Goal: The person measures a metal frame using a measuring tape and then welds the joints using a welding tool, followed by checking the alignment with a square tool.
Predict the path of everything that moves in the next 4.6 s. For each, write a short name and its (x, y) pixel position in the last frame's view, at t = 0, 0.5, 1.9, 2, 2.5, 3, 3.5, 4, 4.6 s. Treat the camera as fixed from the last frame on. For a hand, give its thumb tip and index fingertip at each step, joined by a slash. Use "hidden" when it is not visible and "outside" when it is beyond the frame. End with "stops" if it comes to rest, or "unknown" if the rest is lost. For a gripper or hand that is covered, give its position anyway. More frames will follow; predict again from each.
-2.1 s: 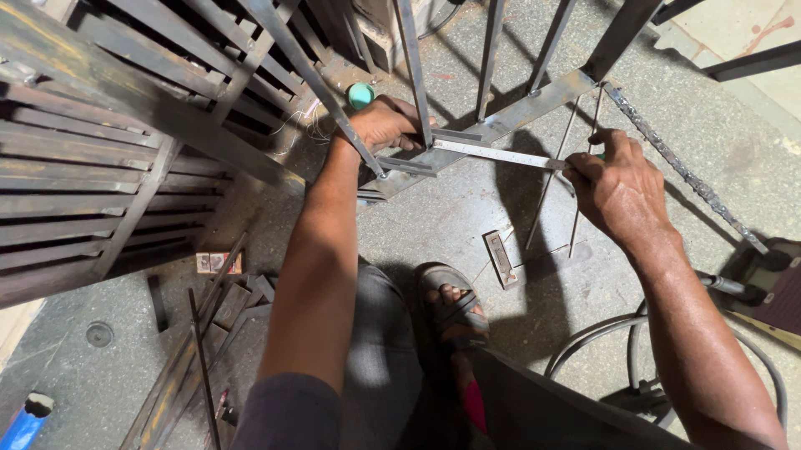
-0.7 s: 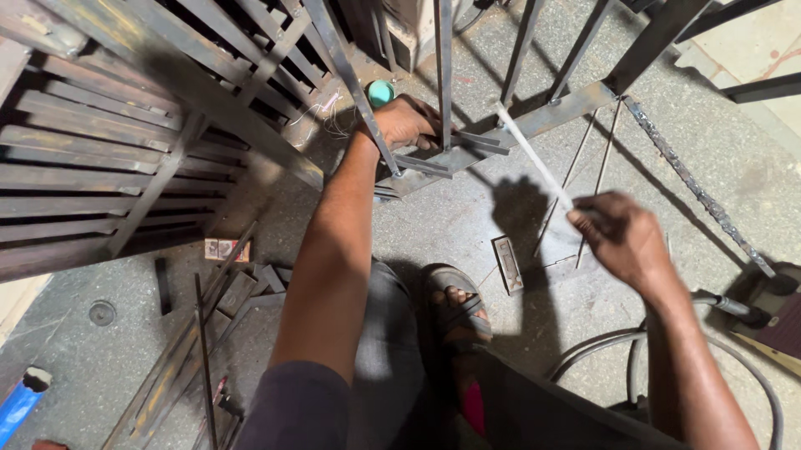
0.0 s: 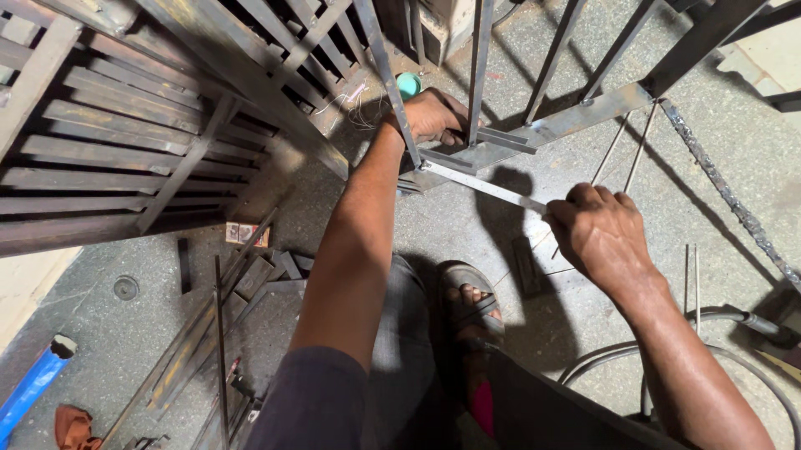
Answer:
white and green tape measure: (563, 215) (562, 206) (506, 264) (509, 263) (515, 265) (510, 267) (508, 266) (509, 270) (554, 343)
right hand: (555, 221)/(556, 217) (552, 211)/(555, 205) (483, 242)/(470, 253) (483, 239)/(467, 250) (484, 240)/(469, 254) (482, 243)/(473, 247) (481, 245)/(475, 247) (485, 249)/(477, 251) (539, 340)/(546, 314)

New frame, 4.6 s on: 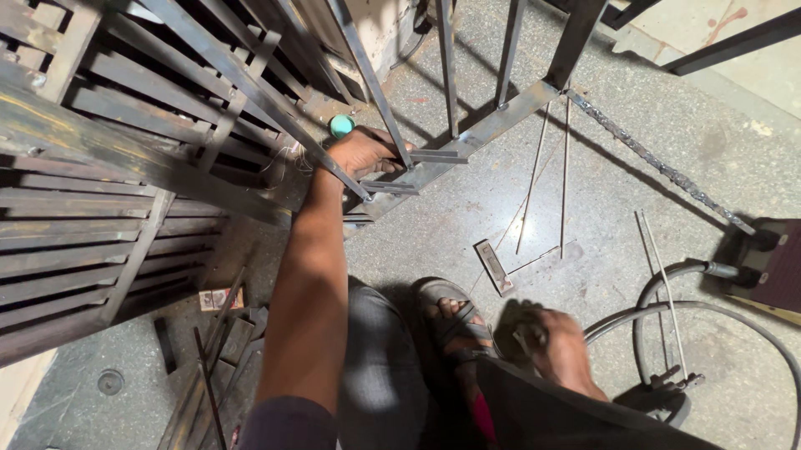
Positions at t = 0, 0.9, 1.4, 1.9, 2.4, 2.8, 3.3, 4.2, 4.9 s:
welding electrode holder with rod: (658, 394) (653, 387) (744, 347) (708, 347) (706, 343) (706, 345) (704, 347) (702, 343) (652, 343)
right hand: (527, 334)/(527, 307) (669, 360)/(655, 357) (721, 324)/(760, 309) (655, 317)/(736, 304) (658, 318)/(742, 304) (657, 319)/(729, 305) (654, 316)/(720, 300) (650, 327)/(725, 298) (633, 344)/(690, 276)

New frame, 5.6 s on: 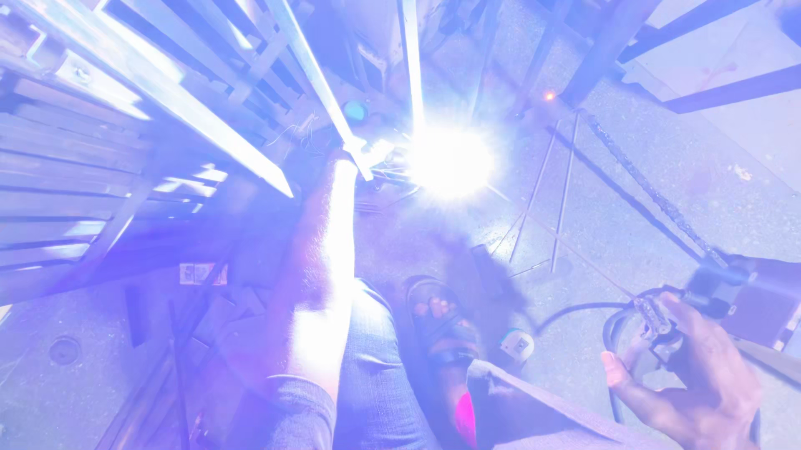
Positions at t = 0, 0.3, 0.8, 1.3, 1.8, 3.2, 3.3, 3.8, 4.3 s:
welding electrode holder with rod: (656, 333) (660, 335) (648, 333) (639, 340) (640, 337) (688, 370) (682, 382) (635, 415) hidden
left hand: (414, 150)/(416, 148) (410, 150)/(412, 147) (409, 149)/(413, 145) (410, 152)/(413, 147) (413, 149)/(415, 145) (413, 153)/(414, 149) (413, 152)/(414, 148) (414, 134)/(416, 132) (422, 135)/(425, 134)
right hand: (611, 357)/(667, 300) (617, 357)/(675, 302) (626, 353)/(604, 356) (611, 361)/(615, 324) (609, 363)/(663, 295) (670, 381)/(683, 352) (679, 389)/(678, 363) (651, 409)/(658, 404) unknown

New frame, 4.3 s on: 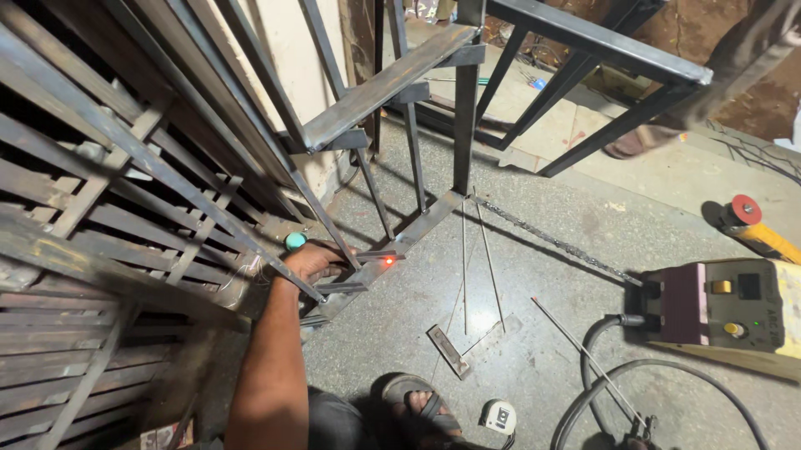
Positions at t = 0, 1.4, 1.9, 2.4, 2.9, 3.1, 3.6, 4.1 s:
white and green tape measure: (501, 418) (483, 408) (457, 440) (450, 422) outside outside (459, 377) (479, 280)
short flat metal strips: hidden hidden outside outside outside outside (398, 362) (407, 263)
left hand: (351, 255)/(354, 253) (334, 326)/(300, 317) outside outside outside outside (372, 368)/(363, 385) (367, 260)/(378, 277)

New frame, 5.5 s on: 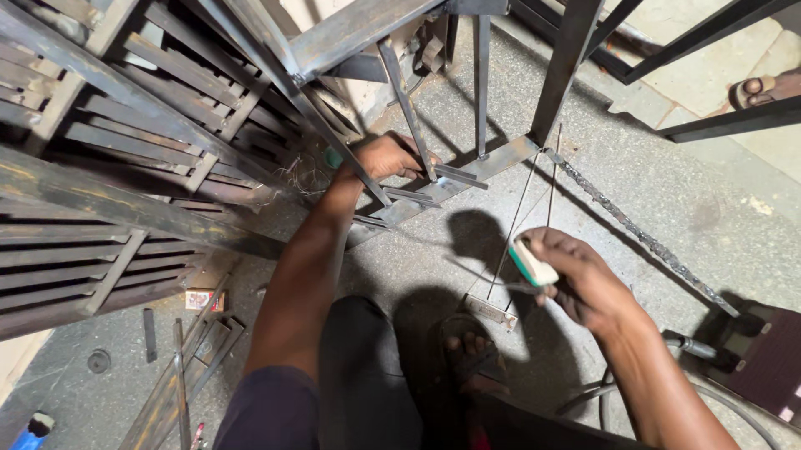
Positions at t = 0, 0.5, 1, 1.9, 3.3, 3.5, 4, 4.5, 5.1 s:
white and green tape measure: (532, 264) hidden hidden (600, 220) (598, 237) (554, 276) (454, 330) stops

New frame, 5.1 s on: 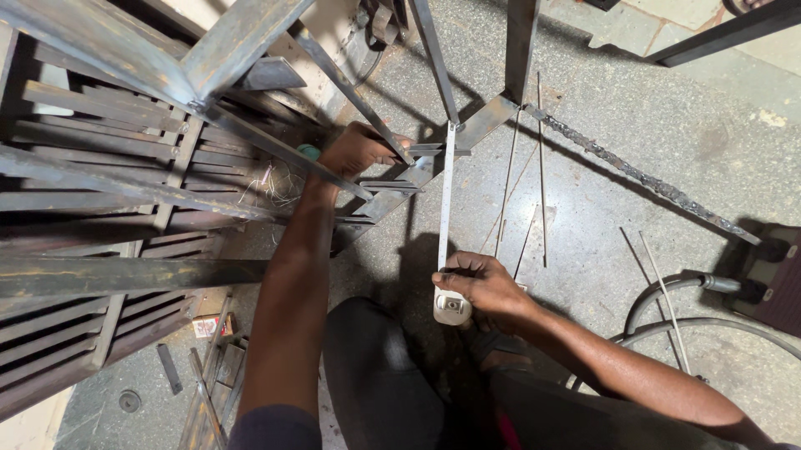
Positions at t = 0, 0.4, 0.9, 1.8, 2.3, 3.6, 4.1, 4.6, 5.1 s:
white and green tape measure: (452, 305) (454, 305) (431, 355) (418, 345) (412, 344) (434, 334) (446, 312) stops
right hand: (438, 281)/(444, 278) (440, 282)/(445, 275) (413, 329)/(417, 332) (403, 321)/(402, 323) (399, 321)/(400, 325) (421, 313)/(424, 316) (429, 284)/(434, 290) stops

